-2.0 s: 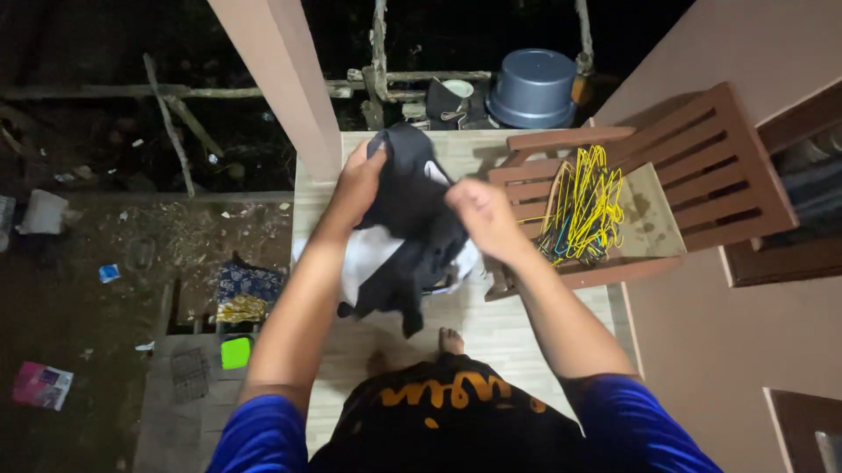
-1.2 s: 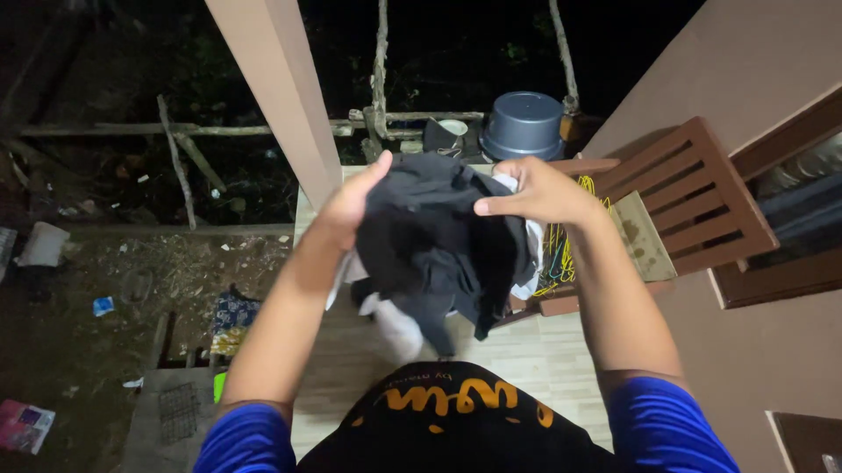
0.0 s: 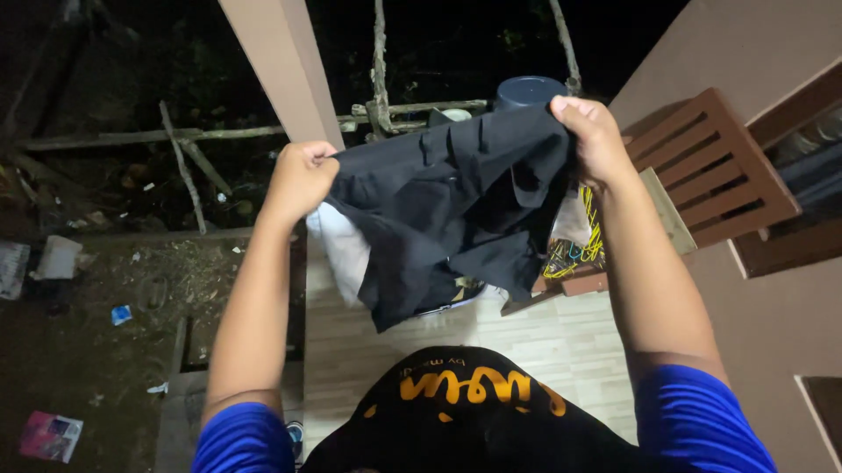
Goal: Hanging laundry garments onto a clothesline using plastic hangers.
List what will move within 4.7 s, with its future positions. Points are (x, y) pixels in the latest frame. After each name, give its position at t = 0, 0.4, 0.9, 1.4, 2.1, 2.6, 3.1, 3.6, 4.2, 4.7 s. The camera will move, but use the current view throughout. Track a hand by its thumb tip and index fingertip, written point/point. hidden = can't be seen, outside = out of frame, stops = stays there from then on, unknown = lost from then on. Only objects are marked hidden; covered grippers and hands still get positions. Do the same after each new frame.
black trousers with white pockets: (441, 210) (444, 214) (441, 260) (444, 245) (456, 231) (450, 227) (459, 221) (449, 214) (464, 192) (441, 161)
black plastic hanger: hidden hidden hidden hidden hidden hidden hidden (533, 137) (505, 107) (532, 59)
bunch of yellow hangers: (585, 236) (585, 236) (585, 236) (588, 139) (622, 135) (620, 145) (631, 138) (617, 166) (590, 155) (590, 155)
left hand: (332, 166)/(339, 168) (393, 156)/(403, 154) (423, 213)/(430, 213) (468, 221)/(463, 226) (552, 224)/(549, 220) (541, 211)/(533, 211) (554, 216)/(544, 218) (524, 186)/(513, 194) (476, 174)/(466, 183) (451, 108)/(446, 110)
right hand: (556, 104)/(541, 114) (508, 159)/(505, 148) (514, 234)/(511, 231) (513, 226)/(533, 231) (574, 220)/(567, 220) (582, 225)/(577, 225) (595, 213)/(586, 217) (581, 226)/(572, 229) (528, 148)/(499, 145) (570, 58)/(545, 60)

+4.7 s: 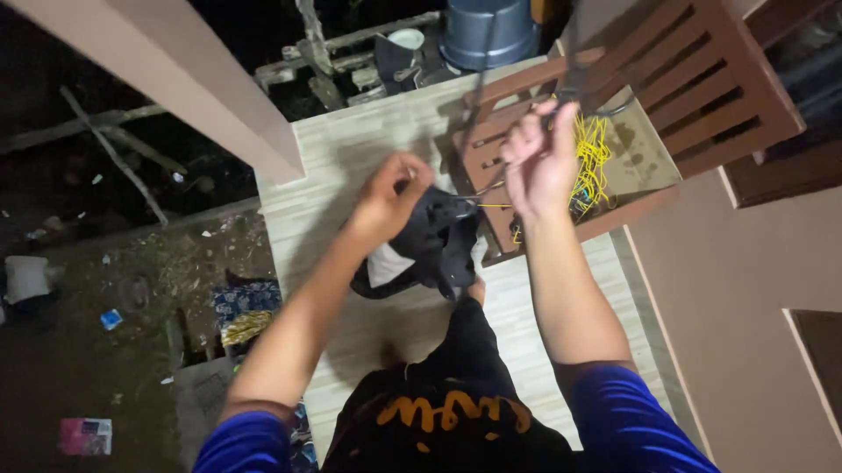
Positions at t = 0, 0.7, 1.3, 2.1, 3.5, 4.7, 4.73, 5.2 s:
black trousers with white pockets: (424, 243) (349, 282) (386, 306) (393, 326) (357, 310) (446, 301) (446, 302) (473, 293)
black plastic hanger: (526, 112) (589, 144) (504, 144) (532, 99) (474, 145) (542, 186) (543, 186) (537, 161)
left hand: (430, 178)/(424, 176) (265, 58)/(280, 61) (258, 99)/(283, 73) (254, 126)/(290, 105) (142, 154)/(171, 167) (316, 220)/(347, 215) (319, 228)/(352, 217) (352, 242)/(376, 214)
right hand: (575, 110)/(543, 113) (654, 172)/(604, 185) (573, 170)/(547, 175) (606, 115)/(573, 128) (528, 147)/(532, 157) (599, 147)/(615, 161) (597, 150)/(615, 162) (603, 141)/(624, 153)

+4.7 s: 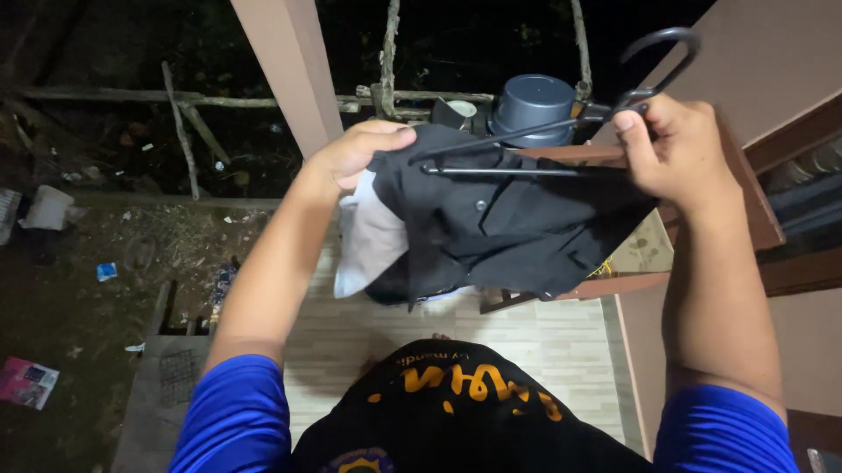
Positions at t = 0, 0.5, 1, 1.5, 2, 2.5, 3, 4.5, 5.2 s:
black trousers with white pockets: (480, 217) (500, 223) (501, 215) (462, 219) (344, 180) (248, 121) (72, 32) (312, 6) (312, 6)
black plastic hanger: (579, 138) (577, 126) (566, 127) (486, 111) (304, 23) outside hidden hidden hidden
left hand: (406, 134)/(426, 141) (413, 169)/(436, 157) (404, 160)/(463, 137) (385, 113)/(378, 47) (216, 27)/(206, 53) outside outside (345, 138)/(347, 135) (390, 238)/(392, 238)
right hand: (623, 113)/(631, 130) (629, 104)/(639, 121) (634, 99)/(638, 117) (512, 96)/(525, 107) (454, 57)/(456, 73) outside outside (475, 110)/(462, 110) (480, 202)/(475, 206)

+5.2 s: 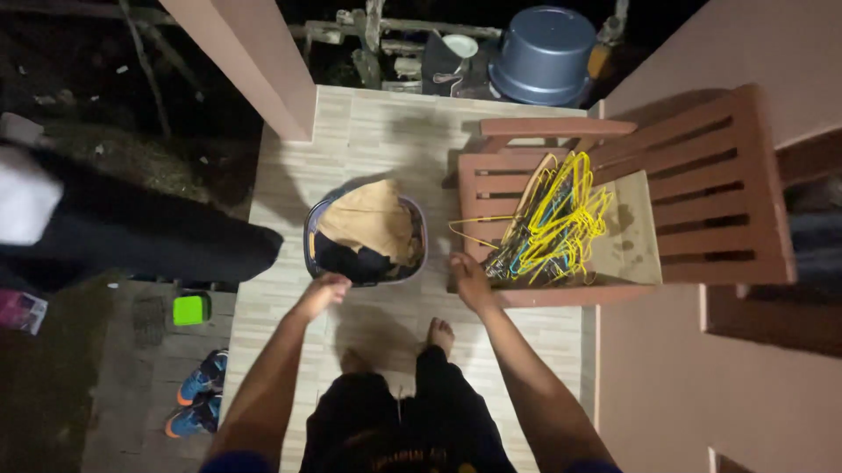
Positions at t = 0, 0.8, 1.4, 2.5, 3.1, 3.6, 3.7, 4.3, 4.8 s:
tan shirt: (368, 217) (372, 224) (398, 218) (477, 219) (458, 216) (451, 209) (448, 211) (399, 242) (388, 265)
left hand: (346, 285)/(350, 281) (380, 248)/(376, 253) (385, 253)/(386, 266) (379, 222)/(388, 207) (325, 169)/(335, 175) (322, 169)/(340, 164) (325, 167)/(346, 164) (381, 171)/(398, 165) (388, 191)/(397, 194)
right hand: (454, 259)/(449, 257) (444, 248)/(439, 247) (420, 257)/(436, 233) (589, 204)/(588, 184) (633, 193)/(607, 188) (617, 192)/(603, 183) (610, 190)/(598, 181) (468, 270)/(453, 224) (433, 237)/(425, 233)

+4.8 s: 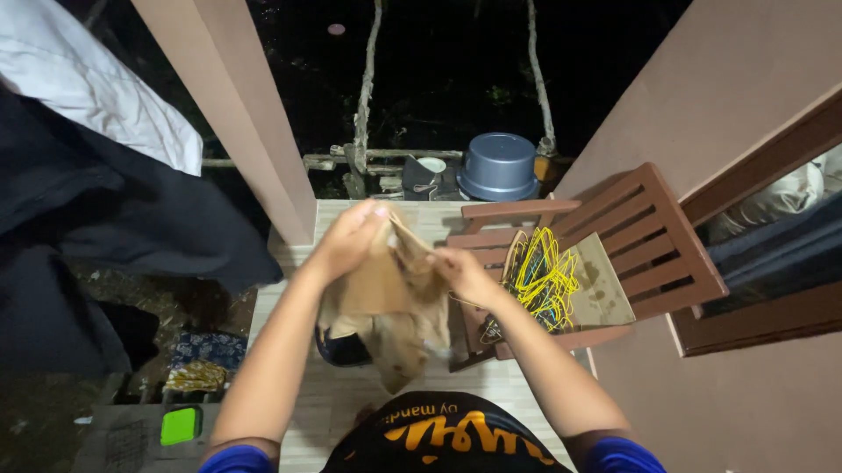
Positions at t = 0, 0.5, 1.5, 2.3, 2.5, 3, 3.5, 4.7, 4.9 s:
tan shirt: (392, 296) (449, 285) (419, 249) (451, 230) (451, 227) (450, 232) (399, 268) (432, 250) (443, 244)
yellow hanger: hidden hidden hidden hidden hidden hidden hidden (585, 212) (594, 196)
left hand: (382, 214)/(391, 219) (418, 251)/(406, 233) (429, 159)/(454, 174) (383, 175)/(398, 178) (402, 205)/(397, 181) (391, 226)/(380, 228) (395, 227)/(398, 235) (461, 250)/(468, 245) (468, 222)/(459, 237)
right hand: (430, 262)/(422, 262) (454, 188)/(434, 203) (481, 212)/(473, 206) (530, 131)/(499, 151) (514, 173)/(509, 150) (537, 164)/(540, 144) (465, 229)/(460, 220) (560, 241)/(556, 244) (573, 223)/(572, 219)

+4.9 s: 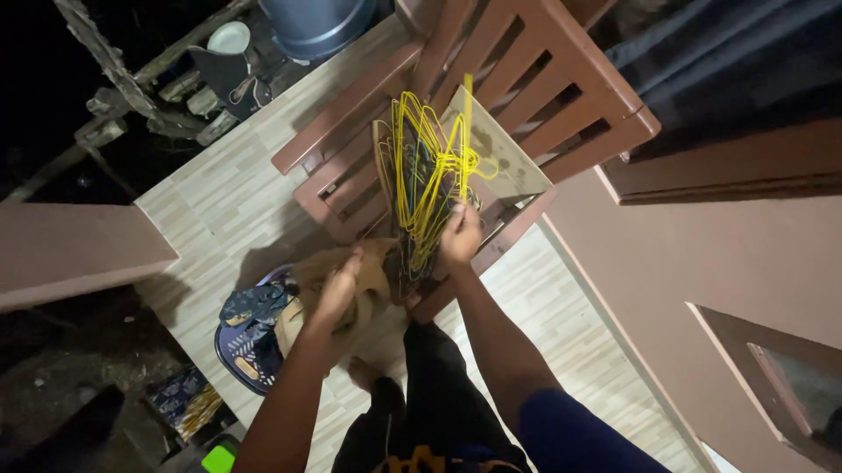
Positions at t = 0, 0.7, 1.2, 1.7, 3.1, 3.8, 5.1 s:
tan shirt: (345, 292) (336, 283) (317, 293) (314, 315) (115, 424) (191, 445) (161, 416)
yellow hanger: (467, 158) (493, 158) (343, 183) (293, 272) (313, 315) (229, 374) (23, 454)
left hand: (354, 254)/(358, 265) (331, 255)/(327, 283) (328, 249)/(333, 258) (310, 291)/(315, 282) (8, 388)/outside (171, 375)/(183, 354) outside
right hand: (460, 206)/(458, 199) (462, 190)/(461, 188) (391, 234)/(391, 241) (330, 234)/(319, 236) (389, 311)/(409, 327) (242, 363)/(296, 371) (211, 201)/(217, 196)

